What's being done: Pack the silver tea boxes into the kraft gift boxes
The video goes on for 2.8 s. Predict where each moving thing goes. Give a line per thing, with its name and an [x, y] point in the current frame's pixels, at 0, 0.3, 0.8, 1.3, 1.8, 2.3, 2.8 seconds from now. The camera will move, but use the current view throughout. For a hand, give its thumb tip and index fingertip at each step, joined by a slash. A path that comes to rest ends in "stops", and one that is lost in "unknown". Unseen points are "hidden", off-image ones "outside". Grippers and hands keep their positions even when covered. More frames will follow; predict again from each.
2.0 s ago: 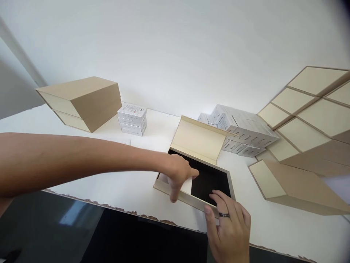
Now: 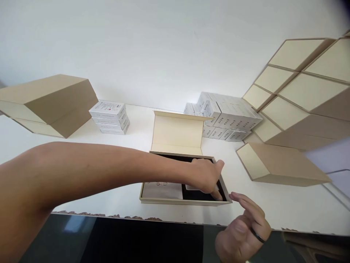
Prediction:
silver tea box: [81, 164] [82, 161] [82, 158] [131, 140] [201, 187] [205, 187] [199, 190]
left hand: [231, 206]/[221, 168] [172, 171]/[170, 147] [80, 168]/[77, 145] [139, 157]/[132, 129] [217, 188]/[203, 169] [215, 166]/[204, 168] [161, 212]/[179, 180]
right hand: [239, 215]/[243, 201] [219, 208]/[223, 194] [210, 200]/[216, 192] [209, 200]/[212, 193] [218, 207]/[216, 197] [210, 194]/[211, 184] [200, 209]/[192, 190]

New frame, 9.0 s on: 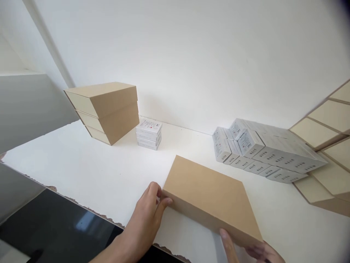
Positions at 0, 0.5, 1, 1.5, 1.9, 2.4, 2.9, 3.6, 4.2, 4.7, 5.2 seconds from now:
kraft gift box: [211, 199] [205, 204] [205, 192] [202, 191] [204, 193] [205, 193] [209, 192] [209, 193] [207, 193] [208, 193] [206, 195]
silver tea box: [149, 128] [149, 128] [149, 128] [149, 128] [149, 128] [166, 149] [189, 193] [183, 199] [179, 195] stops
silver tea box: [148, 137] [148, 137] [148, 137] [148, 137] [148, 137] [148, 137] [148, 137] [148, 137] [151, 132] [153, 141] [165, 153]
left hand: [167, 194]/[161, 200] [164, 213]/[152, 227] [166, 226]/[172, 199] [153, 149]/[139, 136] [146, 142]/[157, 120] [158, 155]/[161, 134] [176, 194]/[183, 187] [187, 239]/[200, 201] [145, 139]/[148, 125] [141, 137]/[145, 122] [167, 162]/[180, 151]

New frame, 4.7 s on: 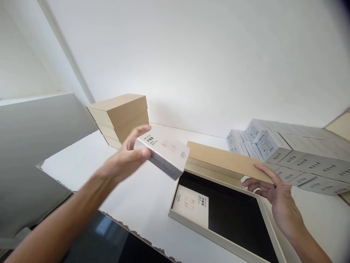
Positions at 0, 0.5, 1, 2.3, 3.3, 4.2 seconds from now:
silver tea box: [163, 150] [176, 164] [194, 203] [191, 202] stops
silver tea box: [159, 148] [159, 148] [159, 148] [164, 146] [201, 192] [236, 228]
left hand: [152, 147]/[155, 131] [177, 173]/[191, 160] [205, 202]/[201, 193] [171, 153]/[160, 133] [184, 207]/[190, 187] [174, 154]/[160, 143]
right hand: [288, 181]/[254, 167] [285, 182]/[253, 166] [284, 183]/[252, 166] [279, 183]/[252, 167] [279, 183]/[253, 167] [274, 183]/[252, 167]

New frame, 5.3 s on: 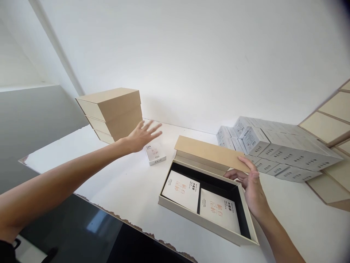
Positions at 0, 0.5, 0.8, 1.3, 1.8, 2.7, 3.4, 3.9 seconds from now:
kraft gift box: [208, 194] [207, 194] [205, 192] [209, 181] [200, 180] stops
silver tea box: [155, 153] [160, 153] [157, 152] [232, 202] [211, 200] stops
left hand: [150, 147]/[160, 134] [170, 155]/[159, 144] [152, 161]/[151, 149] [222, 221]/[223, 200] [183, 222]/[199, 181] [170, 218]/[200, 196] [175, 219]/[200, 200] [176, 169]/[171, 156]
right hand: [255, 171]/[236, 158] [257, 172]/[237, 158] [255, 171]/[236, 158] [258, 169]/[237, 157] [216, 197]/[213, 178] [214, 230]/[213, 218] [209, 227]/[207, 215] [209, 231]/[202, 212]

